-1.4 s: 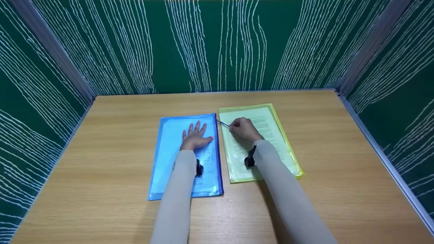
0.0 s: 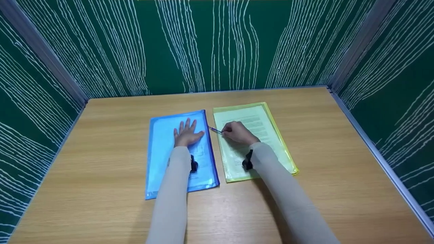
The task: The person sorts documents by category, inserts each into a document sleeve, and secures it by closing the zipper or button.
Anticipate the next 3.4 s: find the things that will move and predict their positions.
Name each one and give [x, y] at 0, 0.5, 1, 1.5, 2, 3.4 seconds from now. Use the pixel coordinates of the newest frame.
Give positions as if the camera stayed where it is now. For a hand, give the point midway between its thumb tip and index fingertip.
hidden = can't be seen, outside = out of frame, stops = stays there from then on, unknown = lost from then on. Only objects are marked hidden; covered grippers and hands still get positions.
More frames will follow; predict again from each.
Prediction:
right hand: [231, 133] [232, 137] [232, 140] [236, 148] [239, 154] unknown

